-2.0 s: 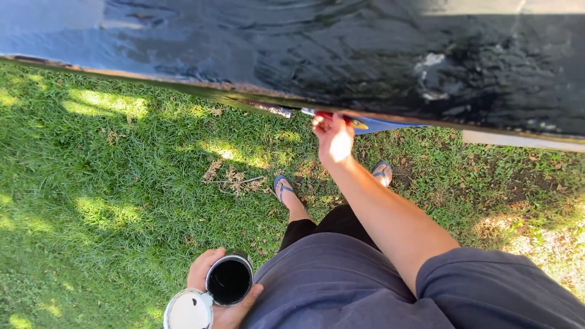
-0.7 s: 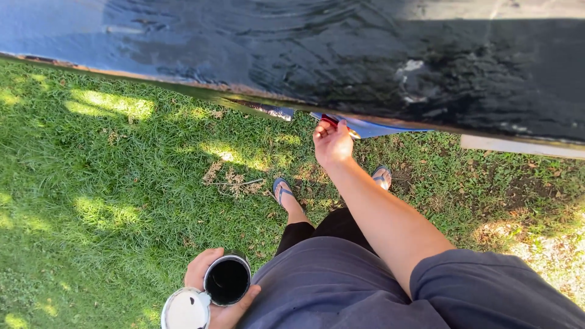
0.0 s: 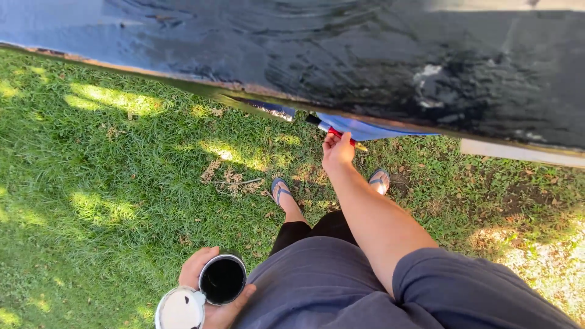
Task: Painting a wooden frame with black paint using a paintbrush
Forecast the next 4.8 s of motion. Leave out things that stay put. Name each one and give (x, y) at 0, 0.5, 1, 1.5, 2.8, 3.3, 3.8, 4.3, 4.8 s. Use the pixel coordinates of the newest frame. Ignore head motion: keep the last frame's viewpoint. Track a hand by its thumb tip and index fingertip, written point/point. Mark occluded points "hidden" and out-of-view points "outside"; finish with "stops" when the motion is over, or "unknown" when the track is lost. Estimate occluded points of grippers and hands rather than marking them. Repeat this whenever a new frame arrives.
red-handled paintbrush: (335, 133) (334, 126) (318, 120) (336, 127) (317, 115) outside outside outside outside
paint container with white flip lid: (222, 279) (222, 280) (224, 280) (220, 285) (229, 279) (255, 289) outside outside outside
left hand: (251, 287)/(213, 253) (253, 286)/(215, 251) (254, 288)/(215, 254) (250, 291)/(213, 256) (260, 287)/(221, 252) (292, 308)/(248, 259) outside/(254, 305) (258, 322)/(233, 308) (250, 328)/(235, 303)
right hand: (347, 131)/(339, 132) (337, 120)/(327, 120) (325, 120)/(320, 116) (330, 122)/(322, 115) (325, 118)/(318, 110) outside outside outside outside

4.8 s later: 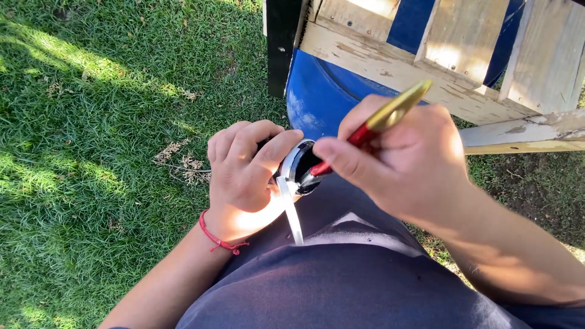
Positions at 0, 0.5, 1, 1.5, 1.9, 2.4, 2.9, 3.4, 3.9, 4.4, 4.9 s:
red-handled paintbrush: (361, 136) (397, 96) (357, 103) (334, 80) (331, 80) (332, 71) (337, 57) (345, 52) (343, 47) (353, 76) (345, 68)
paint container with white flip lid: (294, 166) (297, 151) (269, 154) (252, 166) (250, 168) (251, 170) (253, 170) (249, 166) (244, 165) stops
left hand: (304, 162)/(298, 136) (317, 163)/(293, 123) (294, 176)/(267, 134) (277, 181)/(249, 145) (275, 182)/(247, 146) (274, 184)/(246, 148) (277, 185)/(246, 148) (275, 181)/(242, 144) (270, 180)/(237, 142) stops
right hand: (320, 144)/(340, 160) (424, 54)/(414, 89) (370, 98)/(359, 99) (345, 82)/(333, 78) (346, 80)/(332, 77) (342, 69)/(328, 69) (342, 55)/(342, 59) (354, 46)/(348, 51) (350, 41)/(346, 49) (357, 68)/(349, 70) (351, 60)/(348, 68)

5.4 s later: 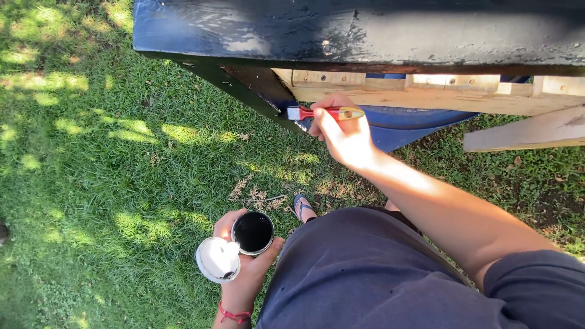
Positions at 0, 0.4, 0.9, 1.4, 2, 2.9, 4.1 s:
red-handled paintbrush: (317, 113) (321, 110) (314, 110) (316, 133) (311, 140) (300, 148) (326, 129)
right hand: (320, 111)/(316, 112) (328, 105)/(325, 108) (321, 105)/(318, 106) (317, 139)/(318, 137) (308, 144)/(320, 159) (294, 154)/(311, 177) (330, 130)/(323, 129)

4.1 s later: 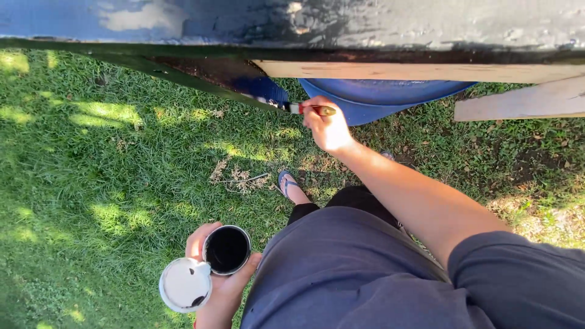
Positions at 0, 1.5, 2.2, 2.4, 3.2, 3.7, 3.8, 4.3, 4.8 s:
red-handled paintbrush: (305, 109) (321, 112) (319, 112) (332, 114) hidden hidden hidden hidden hidden
paint container with white flip lid: (226, 249) (216, 259) (222, 251) (223, 249) (218, 252) (219, 254) (219, 253) (217, 252) (220, 256)
left hand: (256, 253)/(214, 226) (247, 261)/(209, 235) (252, 255)/(215, 228) (252, 254)/(215, 227) (247, 258)/(209, 230) (249, 263)/(208, 231) stops
right hand: (310, 110)/(302, 109) (321, 110)/(314, 110) (328, 107)/(320, 108) (335, 110)/(328, 111) (307, 119)/(306, 126) (319, 136)/(318, 139) (326, 143)/(325, 145) (326, 140)/(328, 138) (332, 113)/(334, 119)

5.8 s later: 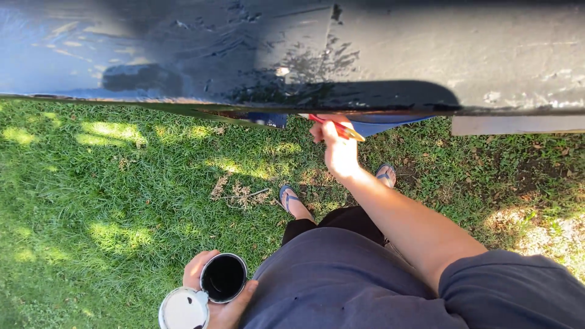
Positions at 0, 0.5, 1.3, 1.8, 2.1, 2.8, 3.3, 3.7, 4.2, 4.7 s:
red-handled paintbrush: (327, 123) (330, 118) (318, 121) outside outside outside (356, 192) (348, 158) (318, 133) (320, 136)
paint container with white flip lid: (223, 277) (222, 278) (228, 274) (247, 285) (225, 305) (216, 305) (245, 252) (244, 228) (232, 242) (229, 247)
left hand: (253, 281)/(215, 254) (253, 283)/(214, 255) (259, 277)/(218, 251) (274, 286)/(228, 260) (231, 327)/(215, 265) (225, 315)/(200, 270) (281, 265)/(225, 227) (275, 239)/(231, 203) (257, 255)/(224, 222) (255, 257)/(221, 224)
right hand: (323, 121)/(309, 127) (324, 109)/(320, 113) (327, 117)/(322, 118) outside/(382, 328) outside outside (391, 164)/(370, 190) (375, 143)/(359, 164) (329, 132)/(323, 139) (330, 135)/(323, 138)

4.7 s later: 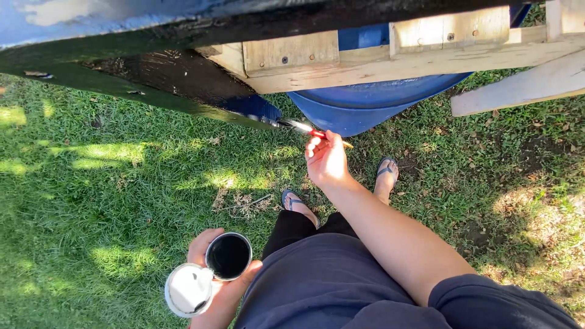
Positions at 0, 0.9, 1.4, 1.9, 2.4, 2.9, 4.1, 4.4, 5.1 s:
red-handled paintbrush: (315, 133) (309, 132) (312, 128) (308, 129) (317, 131) (315, 128) (307, 129) (301, 128) (295, 124)
paint container with white flip lid: (228, 256) (231, 257) (228, 259) (215, 263) (215, 261) (218, 258) stops
left hand: (257, 264)/(218, 232) (260, 264)/(223, 234) (255, 264)/(218, 236) (244, 267)/(205, 240) (244, 266)/(206, 239) (246, 264)/(209, 236) stops
right hand: (325, 131)/(319, 135) (317, 132)/(311, 134) (320, 127)/(316, 129) (317, 128)/(314, 130) (325, 129)/(322, 130) (325, 125)/(322, 129) (313, 128)/(309, 131) (308, 132)/(304, 127) (304, 128)/(298, 122)

